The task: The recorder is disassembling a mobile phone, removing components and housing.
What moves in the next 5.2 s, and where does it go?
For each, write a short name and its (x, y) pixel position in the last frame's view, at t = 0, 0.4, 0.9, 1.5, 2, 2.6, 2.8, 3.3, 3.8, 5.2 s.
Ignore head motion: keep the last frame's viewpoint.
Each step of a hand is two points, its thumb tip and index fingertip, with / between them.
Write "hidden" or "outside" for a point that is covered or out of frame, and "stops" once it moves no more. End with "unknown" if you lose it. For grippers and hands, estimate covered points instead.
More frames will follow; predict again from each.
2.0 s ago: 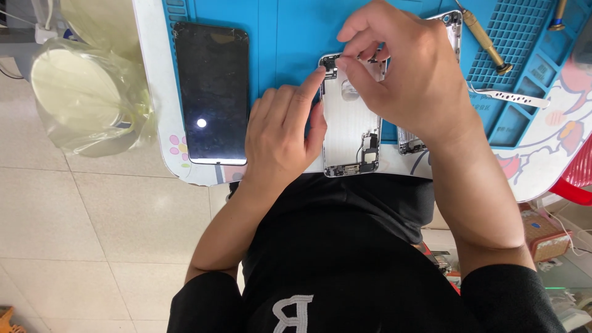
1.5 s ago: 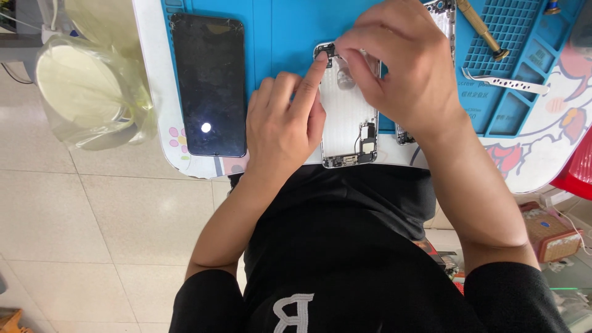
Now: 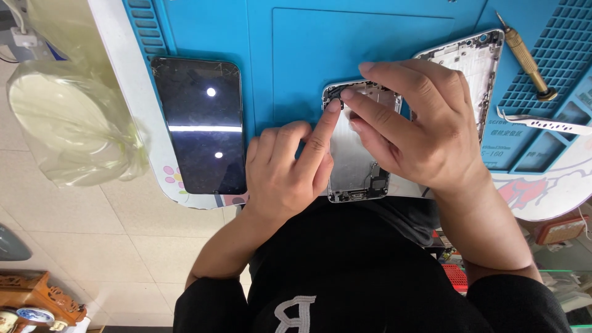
left hand: (322, 144)/(336, 106) (321, 141)/(335, 103) (322, 142)/(334, 101) (318, 140)/(332, 101) (319, 143)/(332, 102) (322, 141)/(333, 102) (321, 140)/(331, 102) (321, 140)/(333, 102) (321, 137)/(330, 103) (332, 152)/(331, 118)
right hand: (355, 115)/(348, 95) (354, 115)/(348, 99) (353, 117)/(346, 94) (354, 117)/(353, 95) (358, 117)/(353, 95) (360, 113)/(351, 95) (359, 115)/(348, 95) (361, 115)/(350, 95) (357, 116)/(351, 95) (572, 66)/(571, 64)

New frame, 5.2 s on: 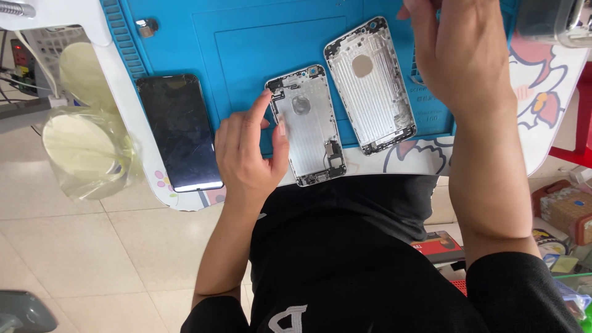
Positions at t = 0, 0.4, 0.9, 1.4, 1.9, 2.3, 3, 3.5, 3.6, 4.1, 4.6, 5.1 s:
gold precision screwdriver: hidden (388, 19) (407, 3) (395, 6) (384, 21) (379, 18) (410, 12) (437, 8) (495, 0) outside outside (417, 49)
left hand: (280, 124)/(266, 93) (282, 121)/(267, 90) (285, 116)/(269, 85) (285, 113)/(269, 84) (284, 114)/(269, 84) (284, 114)/(270, 84) (285, 115)/(271, 84) (284, 120)/(271, 91) (284, 122)/(271, 92) (289, 126)/(276, 96) (289, 117)/(280, 90) (339, 86)/(319, 63)
right hand: (427, 12)/(423, 10) (389, 20)/outside (401, 12)/(404, 20) (388, 15)/(389, 15) (398, 22)/(374, 9) (380, 25)/(369, 5) (419, 13)/(413, 12) (403, 26)/outside (404, 24)/outside outside outside (378, 58)/(369, 55)

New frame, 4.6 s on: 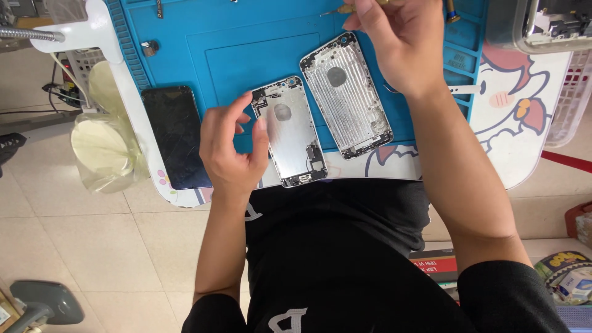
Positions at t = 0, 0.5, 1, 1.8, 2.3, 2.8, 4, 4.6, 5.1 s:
gold precision screwdriver: (375, 3) (364, 57) (359, 63) (358, 62) (358, 54) (303, 82) (296, 93) stops
left hand: (262, 118)/(250, 94) (303, 91)/(281, 71) (299, 84)/(286, 77) (300, 85)/(288, 78) (259, 107)/(243, 83) (280, 131)/(252, 95) (276, 126)/(253, 93) stops
right hand: (363, 6)/(351, 5) (336, 66)/(325, 64) (332, 74)/(320, 69) (329, 75)/(317, 70) (330, 69)/(323, 59) (278, 87)/(280, 81) (272, 91)/(270, 86) stops

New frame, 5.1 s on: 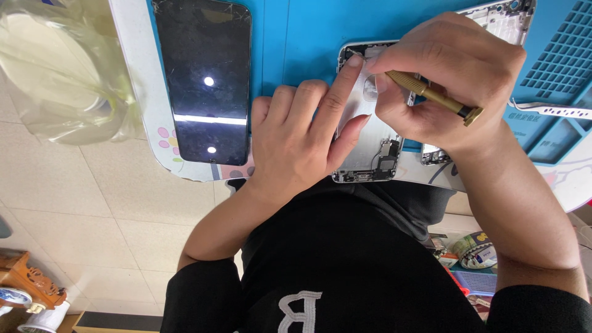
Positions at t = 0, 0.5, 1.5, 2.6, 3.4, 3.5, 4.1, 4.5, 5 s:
gold precision screwdriver: (427, 93) (426, 95) (402, 56) (387, 92) hidden hidden hidden hidden outside
left hand: (363, 118)/(351, 65) (362, 117)/(351, 64) (363, 119)/(354, 71) (364, 124)/(358, 75) stops
right hand: (387, 69)/(382, 65) (384, 69)/(379, 66) (385, 69)/(402, 52) (358, 89)/(366, 35) (384, 81)/(425, 50) (392, 76)/(423, 49) (381, 69)/(421, 49) (376, 62)/(422, 53) outside

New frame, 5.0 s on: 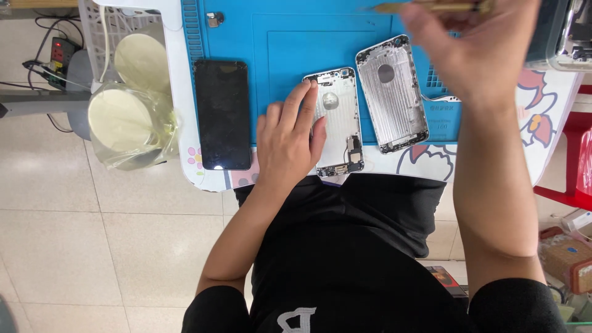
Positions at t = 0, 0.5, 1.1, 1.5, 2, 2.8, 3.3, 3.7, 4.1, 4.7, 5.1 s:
gold precision screwdriver: (433, 6) (444, 10) (431, 10) (430, 25) (418, 38) (421, 40) (423, 40) (428, 32) (355, 56) (347, 67) (346, 70)
left hand: (323, 119)/(313, 84) (326, 117)/(317, 80) (332, 108)/(328, 78) (360, 65)/(355, 28) (372, 66)/(366, 48) (371, 69)/(364, 51) (375, 76)/(365, 46) (316, 58)/(321, 27) (286, 105)/(282, 80) (286, 102)/(285, 72) (289, 99)/(286, 73)
right hand: (417, 22)/(425, 18) (444, 6)/(434, 12) (427, 8)/(415, 15) (431, 14)/(419, 21) (415, 38)/(405, 42) (416, 41)/(406, 41) (418, 42)/(406, 40) (409, 47)/(410, 41) (336, 66)/(334, 62) (318, 71)/(325, 67) (319, 72)/(324, 68)

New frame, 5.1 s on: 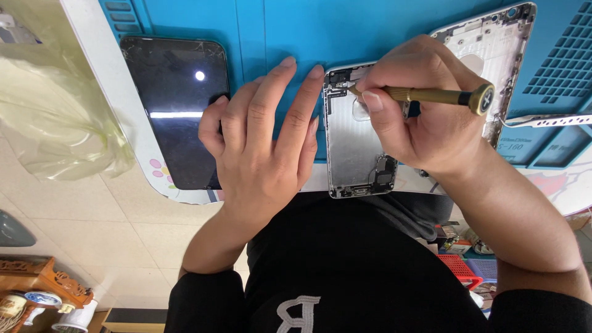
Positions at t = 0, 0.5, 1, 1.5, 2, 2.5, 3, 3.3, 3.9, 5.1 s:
gold precision screwdriver: (421, 95) (396, 143) (373, 124) (354, 138) (352, 138) (350, 138) (348, 138) (465, 117) outside outside
left hand: (313, 116)/(314, 74) (308, 117)/(316, 76) (315, 125)/(317, 88) (315, 128)/(320, 90) (318, 129)/(319, 94) (318, 127)/(321, 91) (318, 128)/(321, 91) (317, 127)/(323, 91) (328, 145)/(327, 97) (368, 89)/(365, 25)
right hand: (371, 85)/(382, 82) (339, 125)/(351, 111) (363, 128)/(405, 104) (350, 150)/(391, 132) (354, 132)/(393, 138) (357, 137)/(416, 141) (346, 154)/(399, 147) (346, 142)/(402, 136) outside outside

